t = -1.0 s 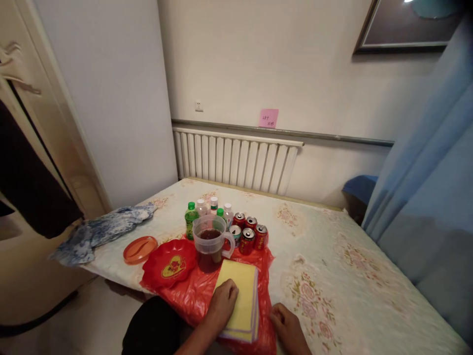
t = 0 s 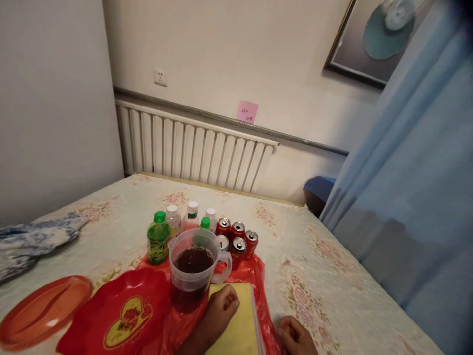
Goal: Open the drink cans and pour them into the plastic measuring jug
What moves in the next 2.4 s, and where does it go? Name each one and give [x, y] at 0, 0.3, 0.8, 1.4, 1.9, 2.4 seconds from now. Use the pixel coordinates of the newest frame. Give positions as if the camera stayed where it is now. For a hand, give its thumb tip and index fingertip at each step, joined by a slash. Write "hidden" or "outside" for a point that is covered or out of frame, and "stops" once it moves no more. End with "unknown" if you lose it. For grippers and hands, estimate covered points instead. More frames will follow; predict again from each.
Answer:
red cola can with black top band: [237, 252] [237, 252] [237, 252] [238, 253] [253, 274] [247, 319]
left hand: [240, 301]/[236, 304] [238, 305]/[234, 304] [238, 310]/[235, 307] [236, 311]/[235, 307] [236, 304]/[237, 285] [232, 339]/[250, 302]

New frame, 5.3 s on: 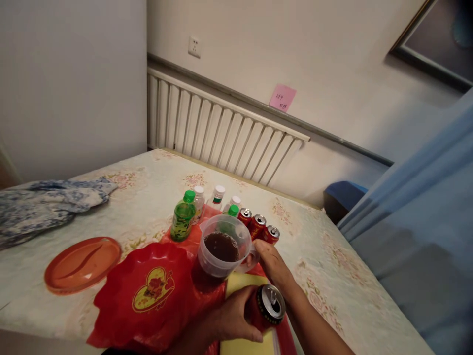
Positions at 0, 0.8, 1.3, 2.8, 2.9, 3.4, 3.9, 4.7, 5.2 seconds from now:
red cola can with black top band: [264, 307] [262, 306] [259, 308] [242, 311] [243, 311] [246, 313] [246, 298] [243, 282] [245, 282]
clear plastic measuring jug: [221, 252] [221, 252] hidden [217, 252] [216, 252] [238, 239] [300, 251] [309, 302] [303, 304]
left hand: [261, 347]/[268, 289] [259, 346]/[265, 290] [256, 347]/[261, 289] outside/[246, 295] outside/[246, 296] outside/[247, 295] [240, 334]/[248, 284] [239, 309]/[245, 265] [240, 310]/[244, 266]

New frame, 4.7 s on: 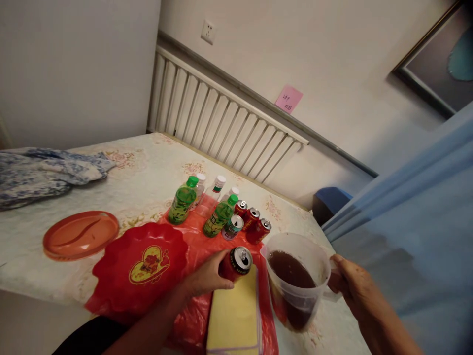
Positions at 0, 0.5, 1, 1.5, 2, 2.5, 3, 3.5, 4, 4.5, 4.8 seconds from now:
clear plastic measuring jug: [295, 280] [289, 282] [286, 284] stops
right hand: [331, 253]/[339, 284] [322, 256]/[332, 288] [317, 256]/[331, 287] [315, 256]/[330, 283] [313, 256]/[330, 281] stops

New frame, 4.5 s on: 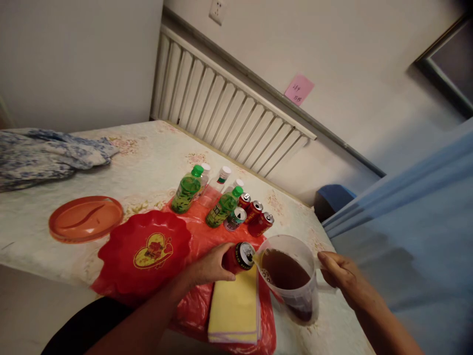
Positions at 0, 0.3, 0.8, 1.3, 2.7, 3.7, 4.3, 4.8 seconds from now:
red cola can with black top band: [239, 257] [239, 258] [240, 258] [240, 259] [238, 303] [241, 292] [250, 277] [252, 274]
clear plastic measuring jug: [288, 277] [288, 277] [288, 277] [285, 278] [237, 227] [223, 228] stops
left hand: [233, 279]/[240, 246] [233, 279]/[240, 247] [233, 279]/[240, 247] [232, 280]/[240, 246] [223, 342]/[239, 287] [229, 323]/[241, 276] [247, 301]/[253, 263] [248, 294]/[255, 260]
right hand: [316, 252]/[334, 274] [316, 252]/[333, 274] [315, 253]/[333, 273] [316, 254]/[329, 280] [274, 219]/[274, 235] [269, 235]/[261, 233] [251, 296]/[260, 265] [244, 289]/[257, 264]

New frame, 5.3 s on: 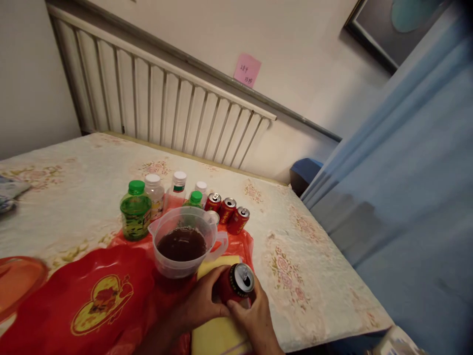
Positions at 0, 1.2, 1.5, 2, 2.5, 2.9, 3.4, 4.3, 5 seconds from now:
red cola can with black top band: [236, 284] [259, 225] [259, 226] [259, 225] [260, 225] [260, 225] [261, 224] [260, 224] [256, 228]
right hand: [233, 299]/[242, 269] [257, 226]/[264, 225] [253, 231]/[260, 230] [253, 232]/[260, 230] [254, 232]/[261, 230] [253, 232]/[261, 229] [254, 232]/[261, 229] [254, 232]/[261, 229] [242, 224]/[255, 214]

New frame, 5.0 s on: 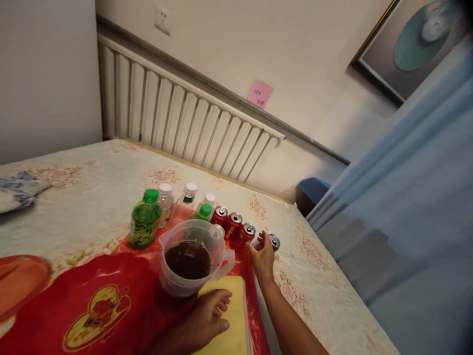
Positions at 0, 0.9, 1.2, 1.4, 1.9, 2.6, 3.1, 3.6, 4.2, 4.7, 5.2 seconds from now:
red cola can: [244, 237] [247, 238] [250, 256] [248, 278] [239, 302] [240, 309] [240, 310] [240, 311] [238, 305] [234, 316] [250, 354]
left hand: [221, 327]/[231, 297] [223, 329]/[232, 298] [224, 322]/[227, 283] [225, 323]/[226, 279] [229, 336]/[237, 291] [227, 340]/[238, 292] [229, 342]/[239, 294] unknown
right hand: [248, 241]/[261, 231] [245, 235]/[258, 224] [251, 254]/[263, 237] [252, 280]/[264, 254] [245, 313]/[253, 276] [255, 296]/[250, 292] [257, 296]/[251, 293] [258, 295]/[249, 290] [238, 321]/[247, 284] [249, 308]/[244, 291] [280, 345]/[264, 327]

